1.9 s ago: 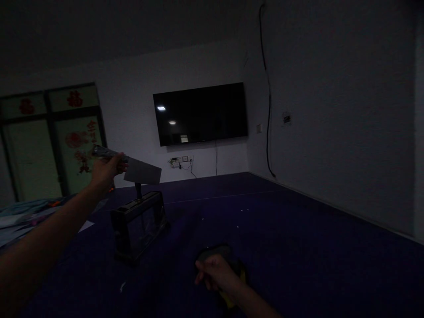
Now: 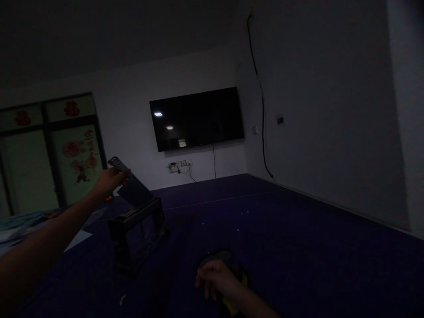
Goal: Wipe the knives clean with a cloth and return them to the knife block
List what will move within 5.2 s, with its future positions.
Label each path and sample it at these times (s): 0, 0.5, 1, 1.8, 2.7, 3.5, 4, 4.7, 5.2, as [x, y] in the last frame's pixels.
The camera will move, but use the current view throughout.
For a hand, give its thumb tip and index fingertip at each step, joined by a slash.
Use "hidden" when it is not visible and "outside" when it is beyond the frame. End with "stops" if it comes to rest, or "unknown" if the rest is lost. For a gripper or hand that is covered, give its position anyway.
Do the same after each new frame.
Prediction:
steel cleaver: [131, 185] [137, 185] [147, 183] [149, 192] stops
black-handled honing steel: [140, 196] [140, 196] [140, 196] [140, 196] [136, 194] [167, 214] [196, 259] [206, 242] [190, 260]
left hand: [131, 171]/[126, 177] [139, 170]/[134, 175] [151, 182]/[146, 187] [153, 195]/[147, 194] [133, 175]/[129, 182] [185, 215]/[187, 206] [213, 317]/[223, 308] [196, 276]/[200, 294] [212, 305]/[219, 313]
right hand: [196, 268]/[197, 283] [195, 270]/[195, 286] [195, 272]/[195, 290] [193, 279]/[202, 282] [194, 281]/[200, 282] [204, 250]/[195, 283] [202, 277]/[206, 281] [203, 264]/[201, 264] [190, 291]/[189, 287]

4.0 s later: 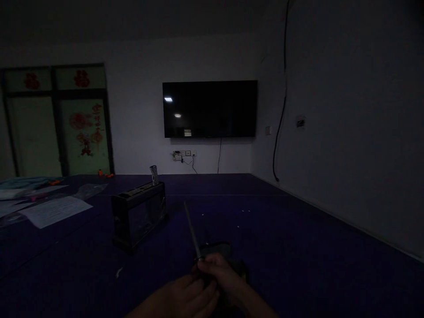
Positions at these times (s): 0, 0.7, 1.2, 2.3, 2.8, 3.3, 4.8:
black-handled honing steel: [197, 247] [211, 232] [192, 247] [196, 244] [200, 247] [205, 250] [204, 248]
yellow and grey cloth: [224, 259] [224, 259] [224, 259] [210, 277] [206, 288] [206, 289] [207, 291]
left hand: [207, 304]/[217, 297] [194, 263]/[195, 280] [208, 293]/[213, 301] [202, 275]/[202, 288] [204, 282]/[204, 294] [207, 287]/[205, 297] [206, 286]/[204, 296]
right hand: [199, 264]/[202, 268] [203, 253]/[199, 252] [188, 276]/[186, 271] [214, 237]/[205, 249] [198, 266]/[194, 260] [198, 270]/[193, 262] [199, 269]/[198, 262]

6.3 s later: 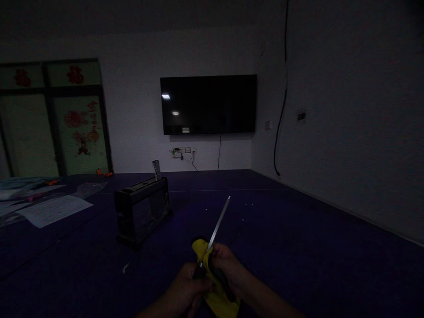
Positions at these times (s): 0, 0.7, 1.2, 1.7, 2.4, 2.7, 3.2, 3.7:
yellow and grey cloth: [217, 281] [216, 281] [217, 282] [216, 276] [216, 279] [216, 278] [216, 280] [219, 272]
right hand: [204, 266]/[199, 253] [206, 266]/[199, 254] [207, 265]/[200, 250] [207, 252]/[202, 248] [210, 272]/[201, 255] [207, 269]/[201, 258] [207, 262]/[203, 255] [212, 246]/[210, 243]

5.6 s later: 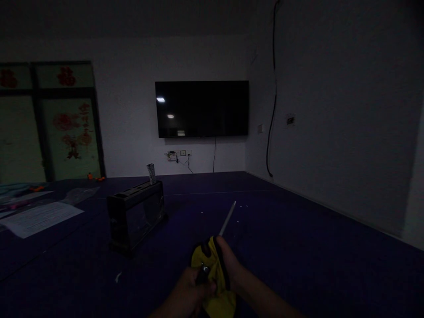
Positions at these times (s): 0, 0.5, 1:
left hand: [219, 286]/[218, 296] [221, 286]/[211, 296] [220, 291]/[208, 297]

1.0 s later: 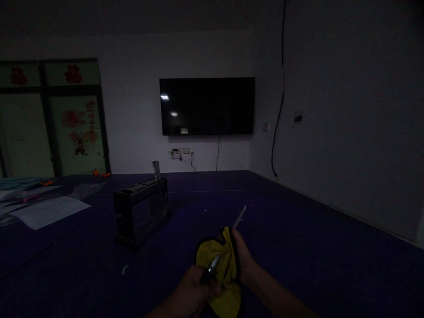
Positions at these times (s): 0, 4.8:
black-handled honing steel: [222, 252] [213, 240]
yellow and grey cloth: [223, 269] [217, 258]
left hand: [224, 288]/[212, 293] [217, 275]/[210, 281]
right hand: [225, 229]/[212, 240] [214, 214]/[211, 225]

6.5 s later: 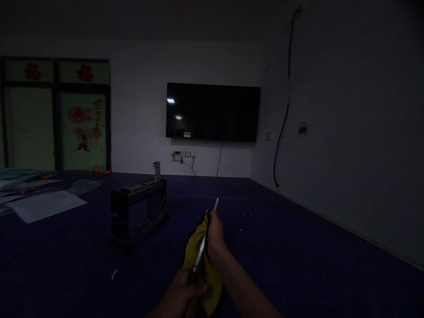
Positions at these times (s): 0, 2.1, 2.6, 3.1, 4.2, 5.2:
yellow and grey cloth: [204, 262] [208, 238] [208, 246] [208, 256] [214, 250] [199, 259]
left hand: [207, 284]/[201, 293] [203, 286]/[200, 297] [207, 290]/[202, 297] [206, 285]/[202, 295] [208, 291]/[202, 296] [204, 293]/[204, 300]
right hand: [209, 210]/[204, 217] [222, 193]/[215, 203] unknown

